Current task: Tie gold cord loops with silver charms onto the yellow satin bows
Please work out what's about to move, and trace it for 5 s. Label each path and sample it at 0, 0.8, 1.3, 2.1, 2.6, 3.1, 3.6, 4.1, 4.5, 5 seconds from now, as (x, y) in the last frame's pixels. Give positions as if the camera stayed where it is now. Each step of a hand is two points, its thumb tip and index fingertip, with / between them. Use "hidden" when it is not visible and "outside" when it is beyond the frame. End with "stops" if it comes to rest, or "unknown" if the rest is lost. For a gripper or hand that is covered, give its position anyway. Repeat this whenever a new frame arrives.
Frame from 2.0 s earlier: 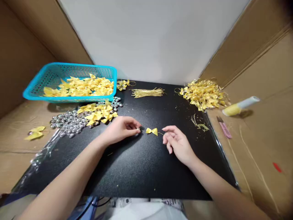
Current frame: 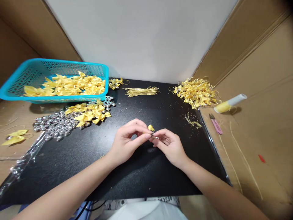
yellow satin bow: (151, 128) (142, 144) (142, 140) (146, 130) (154, 136) (159, 139) (157, 125) (152, 122) (154, 128) (156, 129)
silver bell charm: hidden (143, 142) (143, 139) (145, 128) (158, 161) (158, 147) (156, 147) (154, 148) (152, 148) (152, 142)
needle with yellow thread: (153, 135) (151, 129) (152, 139) (155, 148) (163, 161) (169, 140) (170, 132) (160, 127) (155, 134) (155, 134)
left hand: (150, 135)/(152, 136) (161, 117)/(159, 120) (143, 140)/(137, 134) (144, 132)/(145, 131) (147, 134)/(149, 137) (154, 138)/(157, 134) (156, 130)/(153, 129) (149, 125)/(148, 123) (153, 131)/(150, 132) (151, 133)/(152, 133)
right hand: (152, 140)/(153, 138) (159, 129)/(157, 120) (156, 123)/(155, 120) (170, 158)/(168, 157) (174, 149)/(170, 147) (180, 127)/(177, 126) (186, 122)/(181, 119) (166, 122)/(165, 119) (156, 136)/(165, 133) (156, 138)/(165, 134)

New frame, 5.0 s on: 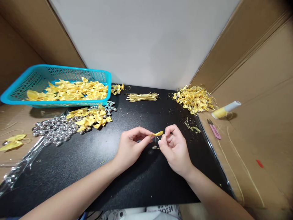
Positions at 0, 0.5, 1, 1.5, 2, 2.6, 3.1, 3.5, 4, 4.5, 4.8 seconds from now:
yellow satin bow: (157, 134) (157, 132) (156, 134) (157, 137) (159, 138) (162, 144) (163, 154) (155, 146) hidden hidden hidden
silver bell charm: (154, 147) (155, 146) (156, 147) (155, 146) (154, 144) (163, 147) (159, 153) hidden hidden hidden hidden
needle with yellow thread: (157, 139) (158, 138) (157, 139) hidden hidden (184, 130) (177, 133) (174, 131) (155, 130) (149, 129) (148, 130)
left hand: (153, 137)/(154, 138) (150, 139)/(153, 141) (148, 140)/(151, 142) (151, 143)/(153, 147) (152, 141)/(156, 145) (157, 144)/(161, 146) (164, 145)/(163, 151) (164, 151)/(160, 147) (147, 155)/(149, 158) (153, 153)/(153, 155) (155, 154)/(154, 154)
right hand: (158, 142)/(167, 139) (157, 142)/(166, 140) (158, 142)/(167, 140) (156, 140)/(164, 138) (157, 138)/(156, 138) (209, 107)/(208, 111) (193, 110)/(194, 111) (188, 109)/(190, 113) (158, 107)/(158, 109) (148, 114)/(147, 111) (150, 113)/(146, 110)

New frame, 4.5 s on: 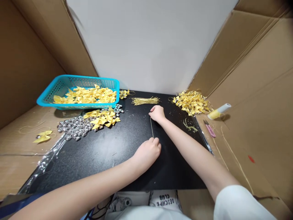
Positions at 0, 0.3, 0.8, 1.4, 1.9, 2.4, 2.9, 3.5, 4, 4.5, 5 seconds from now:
gold cord loop: hidden hidden hidden hidden (147, 97) (147, 116) (153, 125) (151, 126) (153, 125) (149, 131) (150, 133)
left hand: (156, 149)/(156, 151) (157, 150)/(156, 150) (162, 151)/(159, 152) (162, 149)/(163, 147) (159, 145)/(160, 145) (141, 119)/(141, 112) (146, 130)/(144, 135) (146, 126)/(147, 133) (153, 126)/(154, 129) (152, 127)/(151, 123) (153, 129)/(152, 127)
right hand: (150, 115)/(150, 113) (152, 114)/(149, 112) (151, 115)/(148, 114) (149, 102)/(149, 104) (149, 102)/(151, 98) (154, 112)/(153, 114) (159, 124)/(156, 126) (158, 128)/(155, 131) (154, 126)/(156, 127) (153, 128)/(157, 128) (155, 128)/(159, 128)

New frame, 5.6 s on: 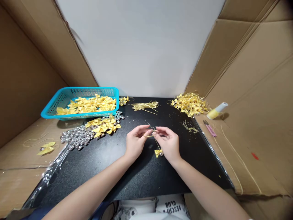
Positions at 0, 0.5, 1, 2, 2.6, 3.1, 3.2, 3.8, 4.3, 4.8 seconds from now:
left hand: (152, 131)/(150, 127) (151, 130)/(150, 127) (151, 130)/(150, 129) (150, 134)/(151, 131) (150, 133)/(152, 134) (151, 135)/(152, 139) stops
right hand: (153, 133)/(155, 130) (154, 131)/(155, 132) (155, 130)/(156, 131) (152, 132)/(150, 135) stops

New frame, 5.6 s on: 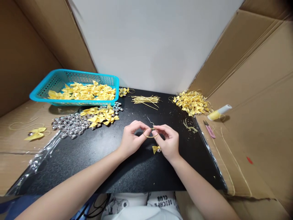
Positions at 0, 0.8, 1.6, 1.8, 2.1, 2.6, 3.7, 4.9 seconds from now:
gold cord loop: (150, 136) (152, 136) (152, 135) (153, 134) (153, 134) (153, 135) (153, 136) (163, 153)
left hand: (150, 130)/(149, 133) (152, 131)/(150, 135) (151, 131)/(151, 133) (152, 132)/(152, 133) (152, 132)/(152, 132) (152, 131)/(152, 132) (152, 131)/(151, 135) (160, 148)/(159, 151)
right hand: (154, 131)/(152, 129) (154, 131)/(152, 133) (155, 130)/(152, 131) (156, 129)/(153, 129) (156, 129)/(153, 129) (156, 129)/(153, 131) (156, 131)/(155, 135) (164, 146)/(164, 150)

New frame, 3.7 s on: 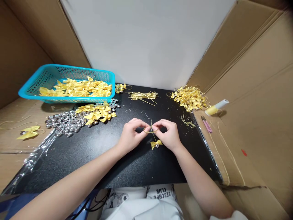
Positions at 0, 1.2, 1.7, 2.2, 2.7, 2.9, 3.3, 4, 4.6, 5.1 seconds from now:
yellow satin bow: (156, 144) (157, 141) (158, 140) (159, 138) (159, 139) (159, 138) (158, 138) (156, 138) (155, 134) (157, 131)
silver bell charm: (157, 146) (159, 144) (160, 143) hidden hidden hidden hidden hidden (154, 138) (155, 134)
needle with yellow thread: (151, 120) (151, 120) (151, 120) (153, 125) (153, 125) (153, 124) (152, 124) (150, 123) (159, 136) (164, 137)
gold cord loop: (151, 132) (161, 149) (162, 149) (160, 145) (160, 145) (160, 144) (160, 144) (161, 135) (154, 128) (153, 127)
left hand: (150, 128)/(149, 131) (158, 143)/(157, 147) (161, 146)/(159, 146) (161, 143)/(160, 142) (162, 143)/(161, 144) (162, 142)/(161, 144) (162, 141)/(161, 144) (159, 141)/(158, 146) (157, 136)/(156, 139) (158, 133)/(156, 134)
right hand: (153, 127)/(152, 131) (162, 142)/(162, 146) (161, 142)/(163, 146) (162, 140)/(163, 145) (163, 141)/(162, 145) (163, 140)/(162, 144) (164, 140)/(162, 143) (159, 139)/(155, 138) (166, 137)/(165, 142) (189, 142)/(187, 147)

